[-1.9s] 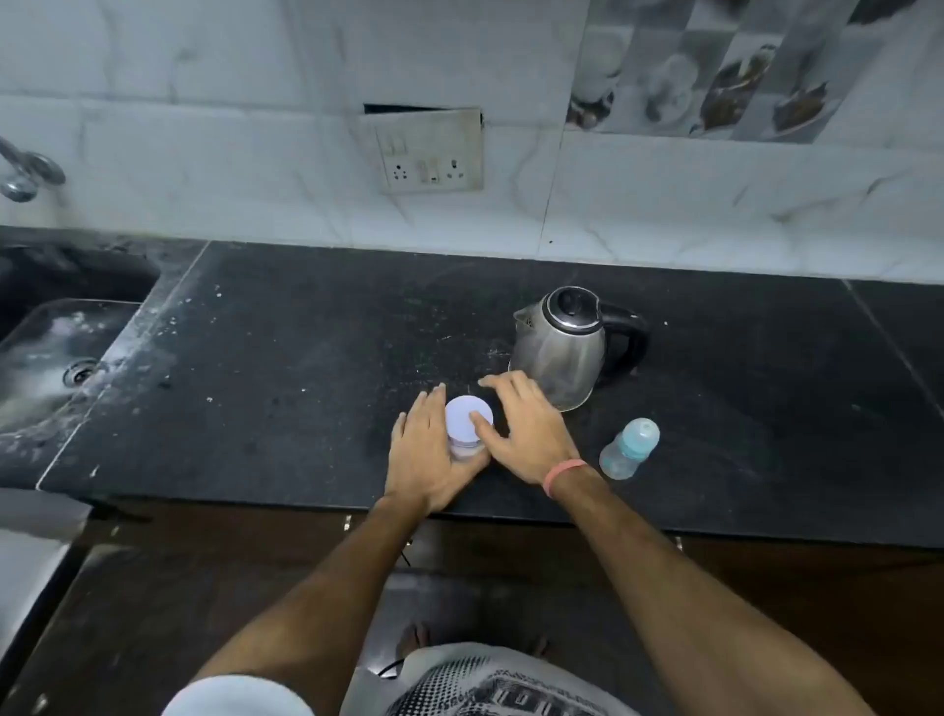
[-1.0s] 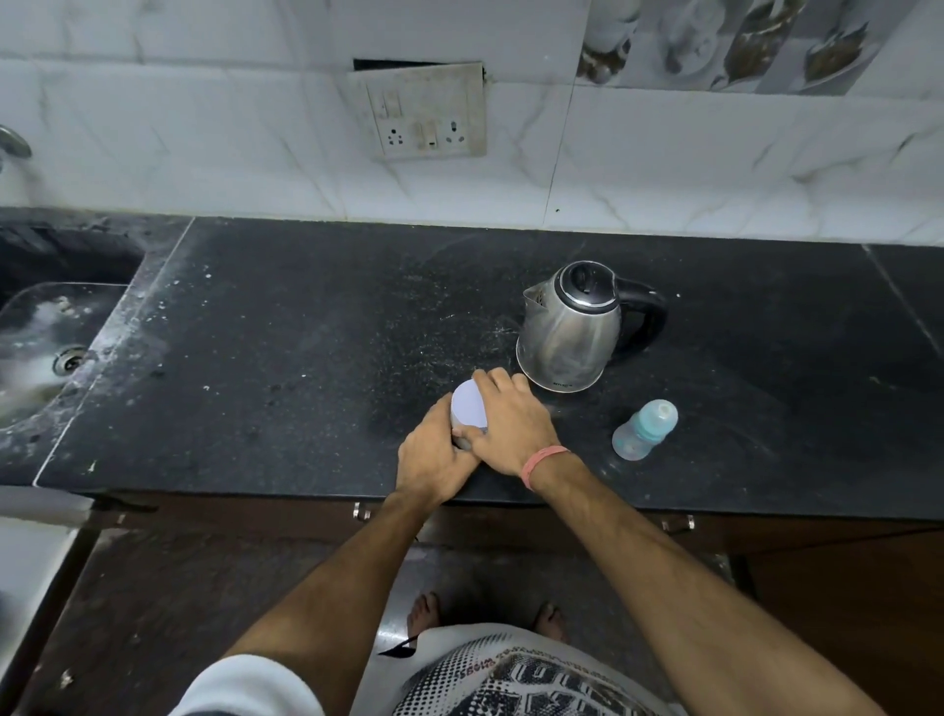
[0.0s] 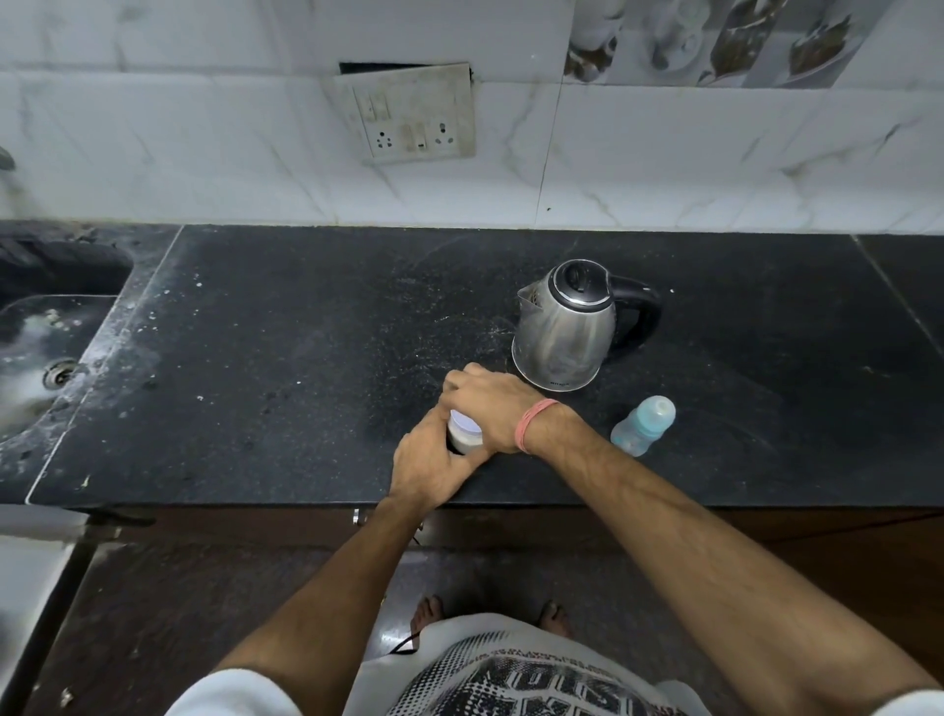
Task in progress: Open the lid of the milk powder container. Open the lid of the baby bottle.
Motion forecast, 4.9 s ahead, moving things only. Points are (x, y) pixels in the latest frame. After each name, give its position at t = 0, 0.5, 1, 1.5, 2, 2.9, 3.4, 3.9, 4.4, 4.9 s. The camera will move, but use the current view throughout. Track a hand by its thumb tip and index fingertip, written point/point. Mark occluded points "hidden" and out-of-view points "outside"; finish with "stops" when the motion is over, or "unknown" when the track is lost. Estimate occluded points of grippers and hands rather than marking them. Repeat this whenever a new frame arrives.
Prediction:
round lavender lid: (469, 412) (471, 409) (490, 396) (538, 431) (545, 450) stops
left hand: (497, 441)/(463, 413) (496, 443)/(468, 399) (502, 443)/(470, 398) (503, 441)/(468, 397) (501, 444)/(464, 400) (592, 474)/(564, 444) (665, 438)/(654, 408) (650, 436)/(647, 413) (669, 432)/(646, 408) (667, 436)/(643, 405)
right hand: (479, 442)/(447, 410) (466, 442)/(462, 382) (506, 425)/(479, 386) (515, 460)/(555, 439) (534, 484)/(547, 443) (583, 431)/(598, 417) (638, 426)/(658, 389) (640, 434)/(646, 394) (653, 430)/(652, 393) (662, 427)/(657, 381)

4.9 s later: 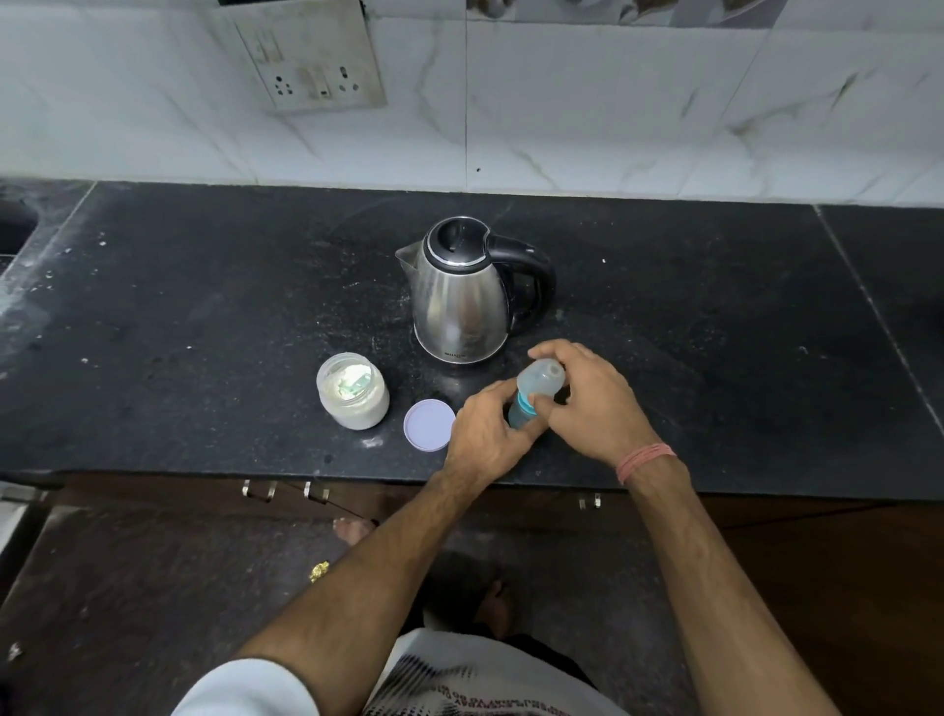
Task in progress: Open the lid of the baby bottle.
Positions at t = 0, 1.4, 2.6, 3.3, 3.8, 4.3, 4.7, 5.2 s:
clear dome bottle cap: (543, 378) (606, 427) (618, 424) (618, 424) (618, 424) hidden hidden hidden
left hand: (550, 413)/(535, 380) (553, 416)/(526, 377) (533, 415)/(536, 381) (542, 415)/(537, 384) (525, 418)/(528, 387) (539, 419)/(521, 383) stops
right hand: (534, 402)/(533, 352) (596, 450)/(601, 406) (522, 406)/(537, 376) (527, 412)/(528, 376) (510, 407)/(535, 376) (535, 415)/(519, 369) (513, 404)/(531, 364) (520, 413)/(522, 368)

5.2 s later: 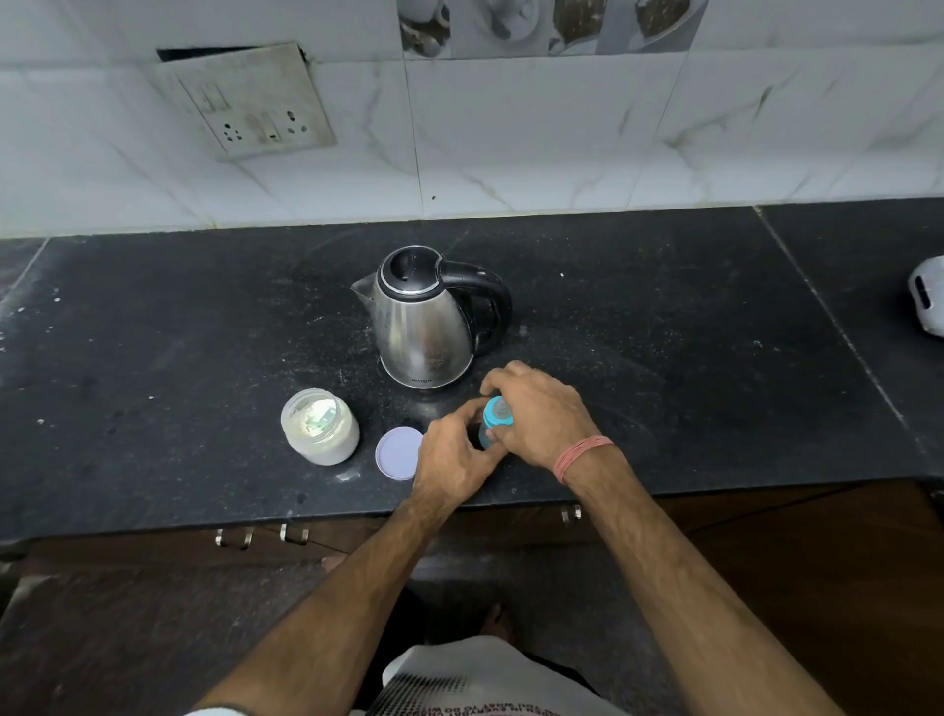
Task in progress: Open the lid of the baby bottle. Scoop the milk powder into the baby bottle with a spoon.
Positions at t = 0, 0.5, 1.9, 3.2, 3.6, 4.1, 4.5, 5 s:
clear baby bottle: (491, 431) (492, 432) (498, 426) (478, 437) (471, 434) stops
teal bottle ring with nipple: (499, 412) (499, 414) (537, 400) (532, 445) stops
left hand: (507, 437)/(493, 406) (510, 440)/(487, 405) (516, 444)/(495, 403) (504, 459)/(474, 413) (493, 481)/(444, 417) (374, 444)/(319, 463) (353, 430)/(303, 396) (357, 436)/(304, 398)
right hand: (487, 432)/(485, 388) (501, 441)/(484, 397) (529, 421)/(529, 377) (531, 455)/(525, 417) (521, 411)/(508, 391) (392, 405)/(383, 394) (317, 409)/(312, 395) (331, 406)/(328, 399)

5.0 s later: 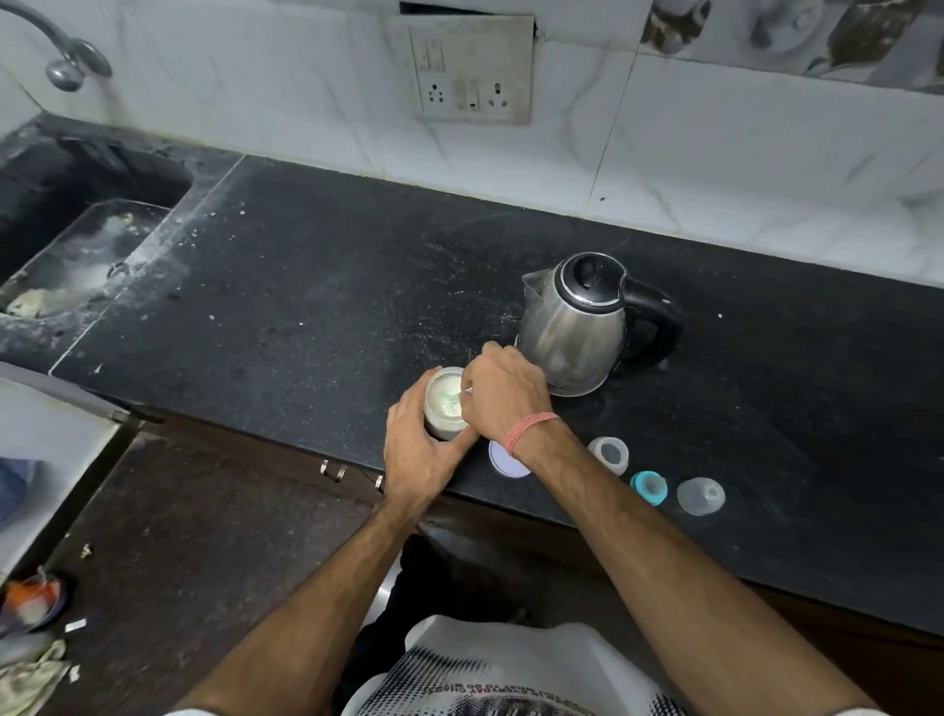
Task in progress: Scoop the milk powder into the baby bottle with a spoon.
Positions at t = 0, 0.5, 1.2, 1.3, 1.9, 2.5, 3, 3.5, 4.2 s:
small pale green scoop: (456, 397) (463, 395) (471, 398) (471, 398) (471, 395) (462, 389) (541, 376) (657, 446) (633, 458)
left hand: (486, 424)/(446, 372) (490, 426)/(451, 372) (491, 420)/(452, 369) (489, 420)/(452, 370) (494, 421)/(454, 373) (490, 417)/(445, 372) (505, 455)/(469, 448) (645, 495)/(608, 429) (632, 483)/(605, 438)
right hand: (472, 389)/(468, 379) (474, 388)/(468, 390) (481, 398)/(481, 402) (481, 399)/(483, 402) (484, 396)/(479, 401) (490, 393)/(482, 402) (569, 392)/(562, 392) (693, 470)/(679, 465) (667, 475)/(656, 463)

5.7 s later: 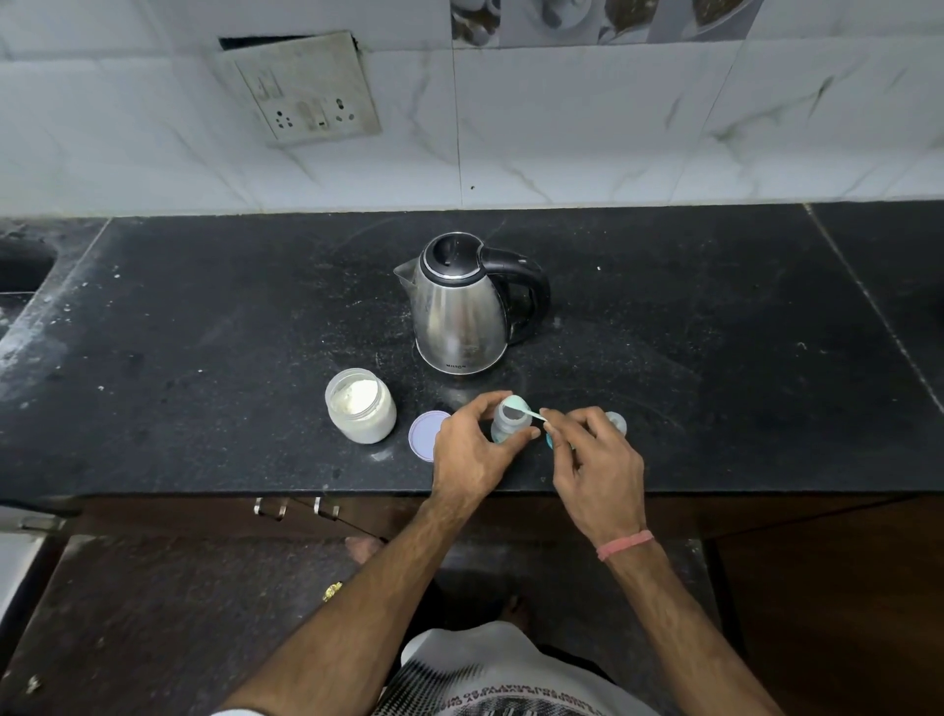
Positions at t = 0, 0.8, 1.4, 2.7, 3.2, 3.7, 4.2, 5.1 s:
small pale green scoop: (529, 410) (530, 412) (536, 397) (376, 387) (362, 397) (357, 402) (353, 403) (360, 402)
left hand: (540, 432)/(510, 398) (538, 432)/(510, 400) (544, 436)/(509, 392) (393, 424)/(323, 412) (390, 407)/(335, 387) (393, 411)/(335, 385) (398, 419)/(313, 402) (532, 441)/(507, 396)
right hand: (558, 430)/(552, 412) (556, 426)/(553, 411) (561, 412)/(554, 403) (396, 386)/(386, 386) (364, 389)/(359, 388) (377, 388)/(359, 393) (362, 388)/(352, 386) (529, 388)/(527, 382)

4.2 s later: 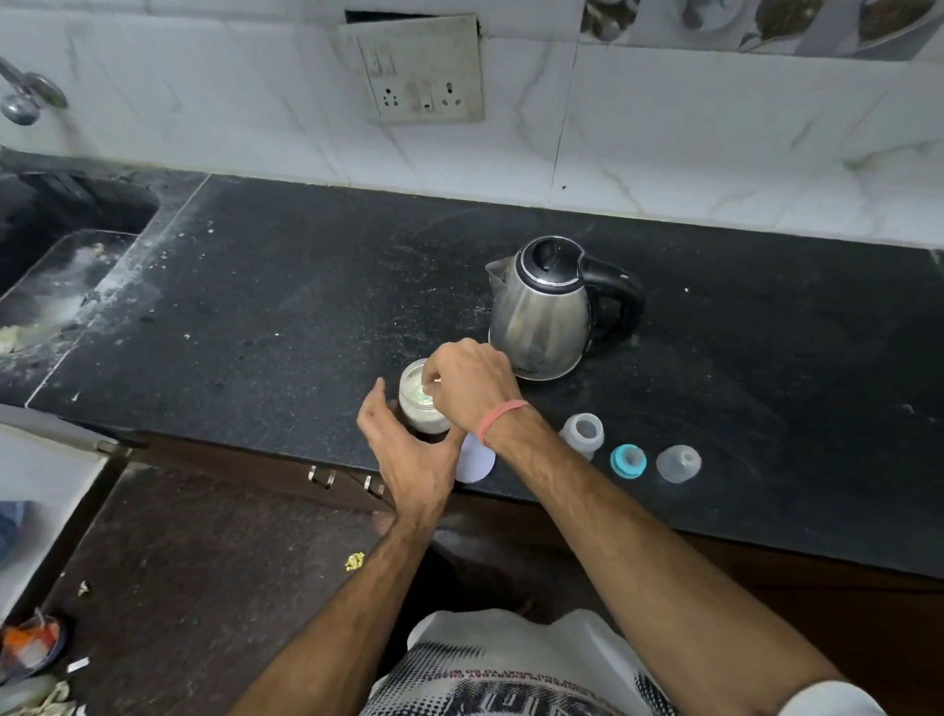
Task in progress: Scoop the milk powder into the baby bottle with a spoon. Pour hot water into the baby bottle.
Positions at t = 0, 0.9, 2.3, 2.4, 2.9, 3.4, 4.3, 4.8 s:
clear baby bottle: (581, 435) (584, 441) (463, 286) (463, 291) (480, 290) (486, 290) (479, 287) (481, 296)
steel electric kettle: (543, 309) (543, 309) (543, 313) (544, 317) (560, 316) (577, 312) stops
left hand: (468, 417)/(387, 385) (600, 463)/(580, 412) (485, 306)/(454, 262) (484, 314)/(457, 278) (502, 316)/(477, 280) (510, 313)/(488, 275) (500, 316)/(483, 273) (501, 324)/(486, 282)
right hand: (439, 381)/(428, 377) (609, 410)/(608, 402) (603, 248)/(602, 280) (605, 247)/(605, 285) (604, 229)/(645, 261) (615, 219)/(665, 251) (595, 203)/(646, 227) (585, 205)/(636, 226)

